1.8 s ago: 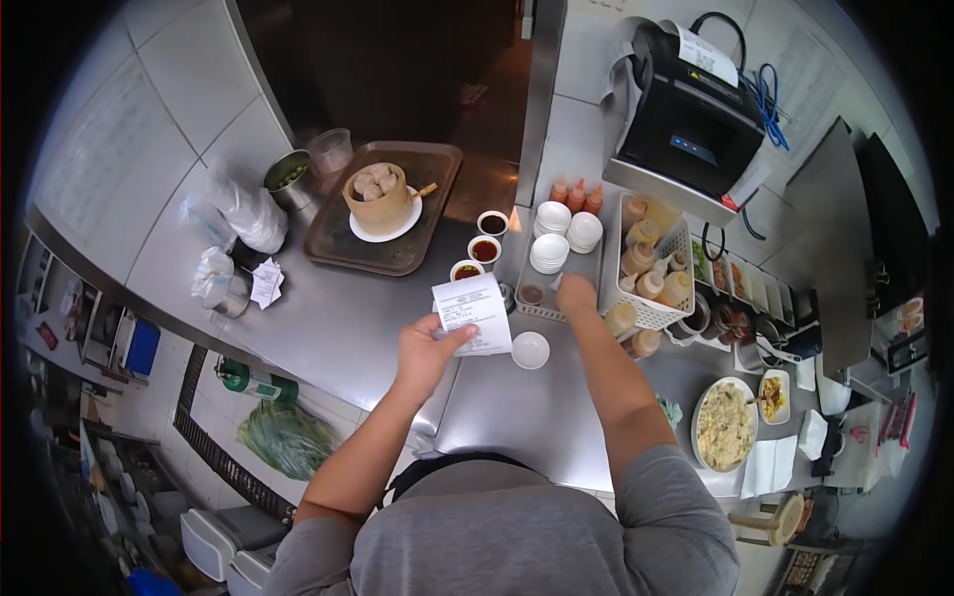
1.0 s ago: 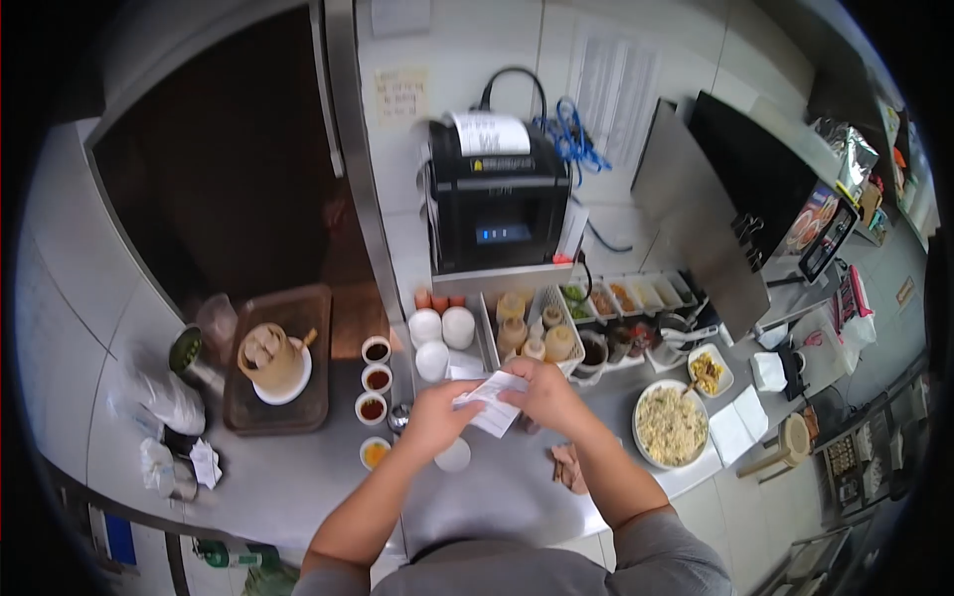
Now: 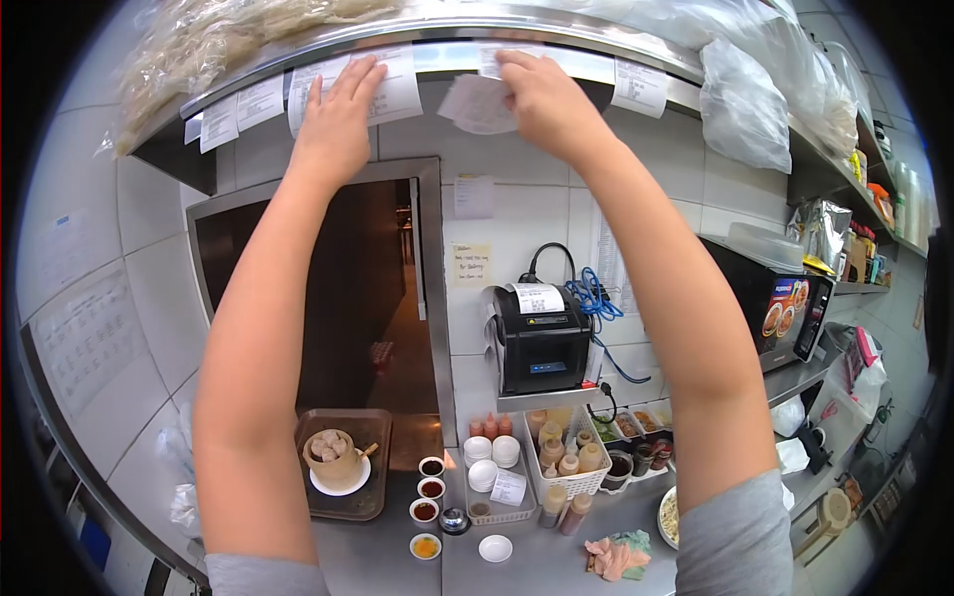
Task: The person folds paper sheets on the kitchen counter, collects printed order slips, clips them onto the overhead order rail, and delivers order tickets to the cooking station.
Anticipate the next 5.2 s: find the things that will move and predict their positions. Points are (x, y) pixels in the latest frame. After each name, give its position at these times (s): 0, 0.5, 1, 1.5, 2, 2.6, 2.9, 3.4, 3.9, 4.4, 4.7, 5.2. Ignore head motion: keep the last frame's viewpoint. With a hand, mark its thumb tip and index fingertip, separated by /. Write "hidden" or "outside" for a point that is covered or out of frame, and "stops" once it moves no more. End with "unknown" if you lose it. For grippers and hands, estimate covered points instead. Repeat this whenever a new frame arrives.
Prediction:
white printed order sheets: (480, 104) (563, 107) (527, 103) (637, 81) (648, 93) hidden hidden hidden (626, 98) stops
white order ticket: (510, 61) (466, 67) stops
white order ticket: (639, 88) (632, 78) (550, 67) (564, 74) (565, 71) (560, 86) stops
white printed receipt: (540, 298) (540, 298) (540, 298) (540, 298) (540, 298) (535, 299) (516, 294) (563, 261) (607, 246) (686, 103) (677, 107) (678, 106)
white order slip: hidden hidden hidden hidden hidden hidden hidden hidden (531, 250) (580, 306) (576, 395) (512, 559)
white order slip: hidden hidden hidden hidden hidden hidden hidden hidden hidden (562, 265) (560, 344) (498, 523)
left hand: (345, 117)/(384, 67) (346, 112)/(393, 59) (363, 102)/(404, 50) (517, 98)/(564, 60) (594, 110)/(624, 77) (506, 263)/(494, 288) (499, 256)/(495, 259) (552, 242)/(546, 244) (531, 238)/(512, 224) (569, 288)/(552, 256) (569, 380)/(551, 334) (497, 561)/(481, 522)
right hand: (515, 96)/(505, 84) (596, 106)/(599, 92) (567, 87)/(555, 80) (645, 80)/(652, 84) (677, 84)/(677, 85) (549, 280)/(566, 254) (538, 302)/(544, 269) (565, 241)/(555, 242) (603, 226)/(597, 220) (689, 85)/(689, 95) (703, 102)/(707, 114) (542, 538)/(528, 525)

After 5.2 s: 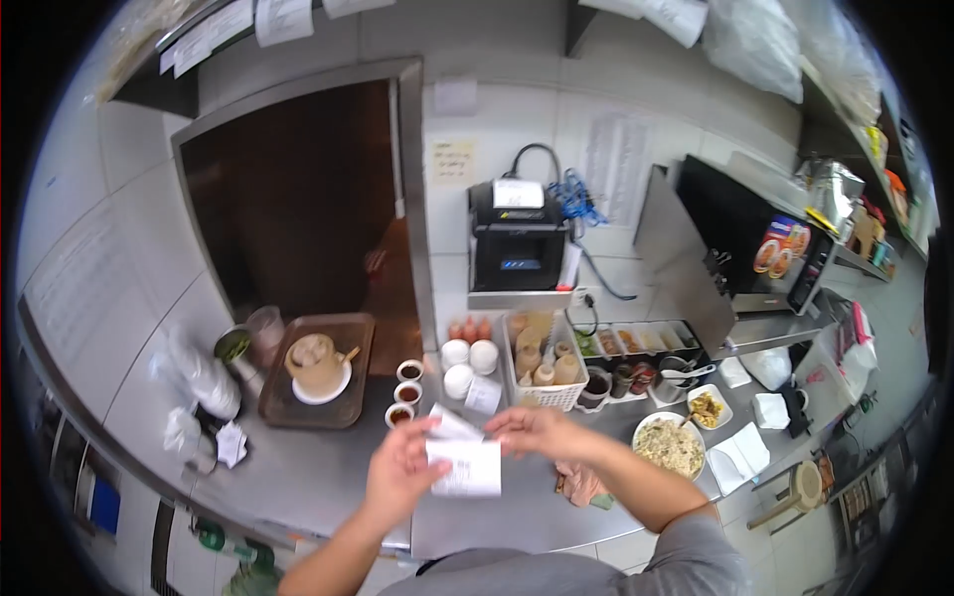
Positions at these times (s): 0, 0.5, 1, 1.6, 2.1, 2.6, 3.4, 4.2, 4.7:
white order slip: (465, 466) (459, 483) (513, 426) (393, 505) outside outside hidden hidden hidden
white order slip: (453, 425) hidden hidden (420, 572) outside outside hidden hidden hidden
left hand: (447, 465)/(434, 420) (440, 487)/(415, 448) (506, 441)/(468, 412) (402, 567)/(370, 535) outside outside unknown
right hand: (500, 446)/(488, 431) outside outside (405, 489)/(395, 476) outside outside unknown

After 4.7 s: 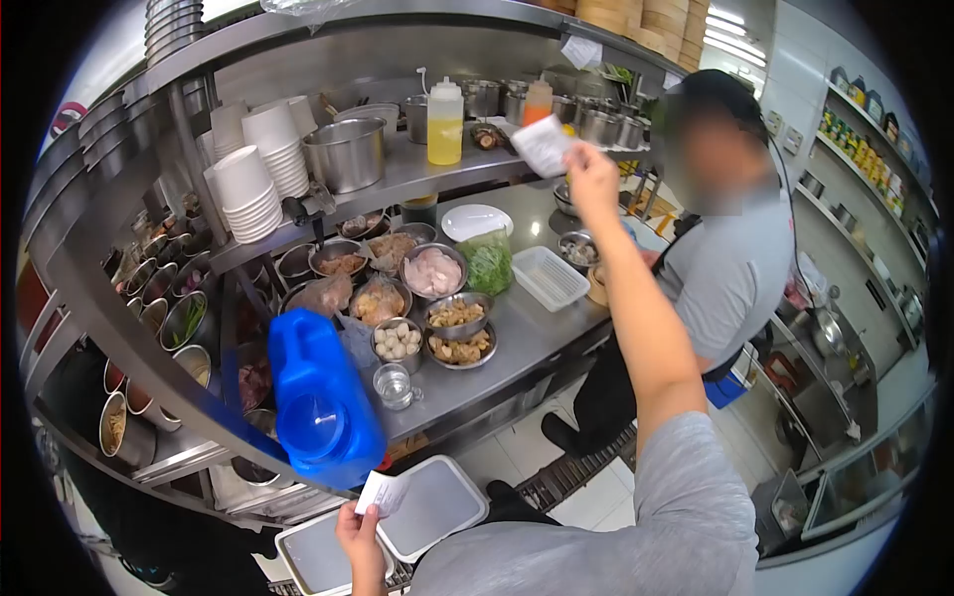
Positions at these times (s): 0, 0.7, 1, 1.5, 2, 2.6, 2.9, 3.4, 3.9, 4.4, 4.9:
white order slip: (544, 146) (580, 51) hidden hidden hidden hidden hidden hidden hidden hidden hidden
white order slip: (382, 493) (413, 437) (378, 503) outside outside hidden hidden hidden hidden hidden hidden
left hand: (372, 507)/(369, 505) (414, 450)/(402, 451) (385, 518)/(378, 516) outside unknown
right hand: (567, 156)/(570, 147) (593, 57)/(602, 58) (375, 371)/(362, 352) outside outside unknown

